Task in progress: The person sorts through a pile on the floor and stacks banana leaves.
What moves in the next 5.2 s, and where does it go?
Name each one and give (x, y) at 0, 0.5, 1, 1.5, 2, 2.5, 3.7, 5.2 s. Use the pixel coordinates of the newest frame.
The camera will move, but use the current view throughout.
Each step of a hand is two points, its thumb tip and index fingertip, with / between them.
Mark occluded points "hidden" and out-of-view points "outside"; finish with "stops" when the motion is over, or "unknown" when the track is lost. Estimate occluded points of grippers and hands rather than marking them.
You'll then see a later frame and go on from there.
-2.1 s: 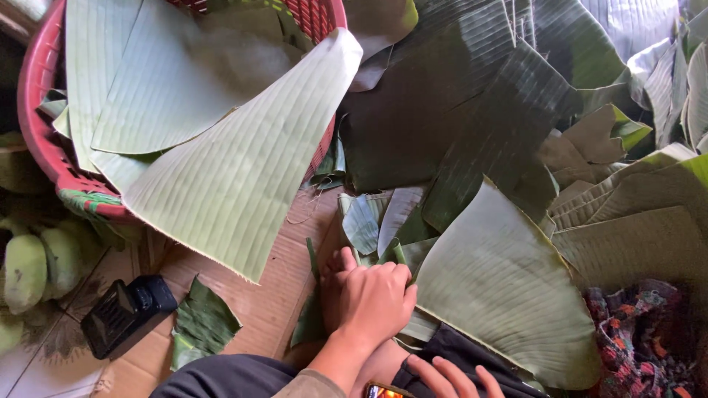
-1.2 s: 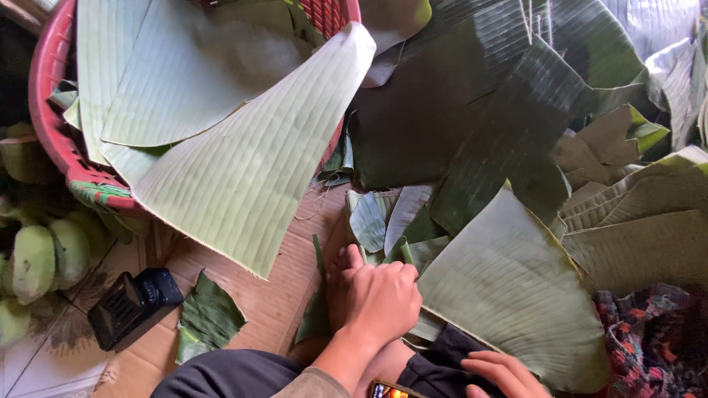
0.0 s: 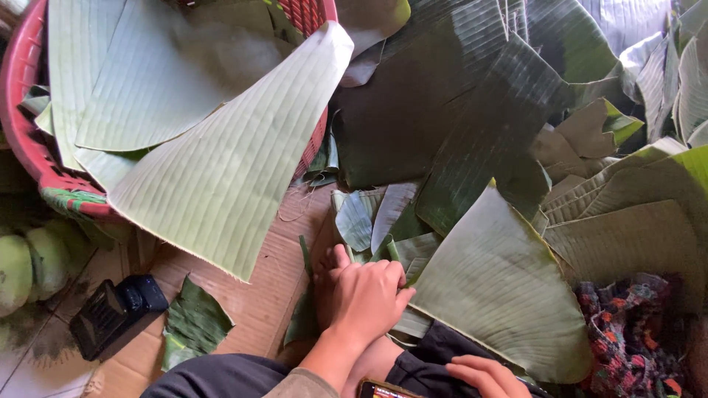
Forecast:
left hand: (412, 292)/(396, 286) (412, 290)/(396, 285) (405, 286)/(395, 279) (408, 275)/(397, 280) (411, 288)/(396, 287) stops
right hand: (463, 389)/(446, 369) (462, 396)/(449, 374) (460, 394)/(447, 370) (463, 396)/(446, 373) outside/(437, 378) (430, 393)/(426, 381) (430, 395)/(425, 381) (461, 386)/(464, 365)

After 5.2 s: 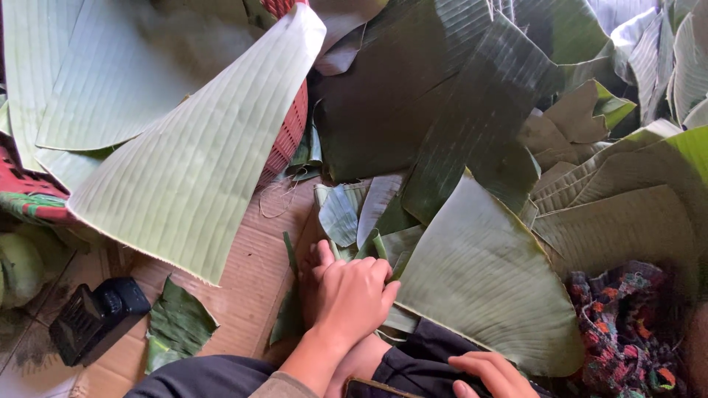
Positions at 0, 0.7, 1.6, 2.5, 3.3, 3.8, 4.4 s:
right hand: (453, 383)/(456, 362) (444, 393)/(447, 371) (443, 393)/(445, 367) stops

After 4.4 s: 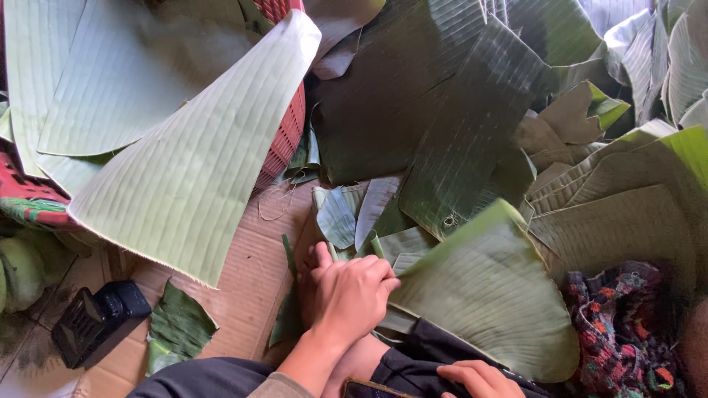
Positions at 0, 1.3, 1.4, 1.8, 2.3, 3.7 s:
triangular green banana leaf piece: (489, 289) (489, 289) (489, 289) (478, 294) (464, 270) (426, 245)
dark multicolored patterned cloth: (623, 328) (623, 328) (623, 328) (614, 318) (669, 347) (439, 311)
left hand: (394, 283)/(385, 282) (403, 288)/(387, 285) (403, 286)/(388, 285) (393, 282)/(380, 287) (375, 274)/(369, 263) (358, 305)/(345, 307)
right hand: (443, 397)/(443, 369) (575, 364)/(600, 329) (578, 351)/(609, 327) (563, 345)/(605, 307) (655, 325)/(683, 303) (437, 335)/(426, 303)

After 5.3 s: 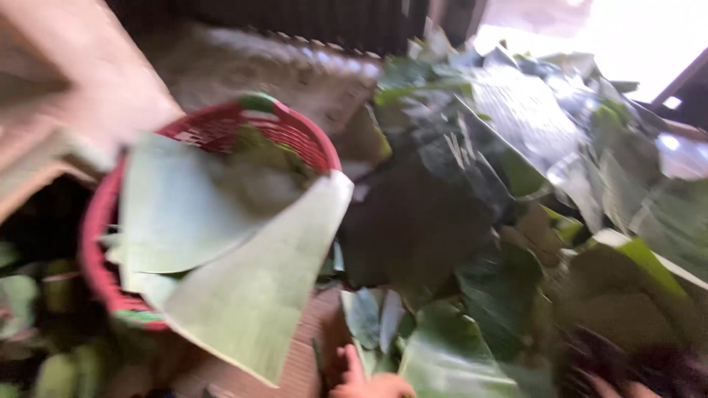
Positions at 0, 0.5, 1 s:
triangular green banana leaf piece: (448, 359) (204, 226) (182, 191)
dark multicolored patterned cloth: (625, 370) outside outside
left hand: (387, 358)/(379, 349) (249, 266)/(240, 247) (376, 282)/(371, 248)

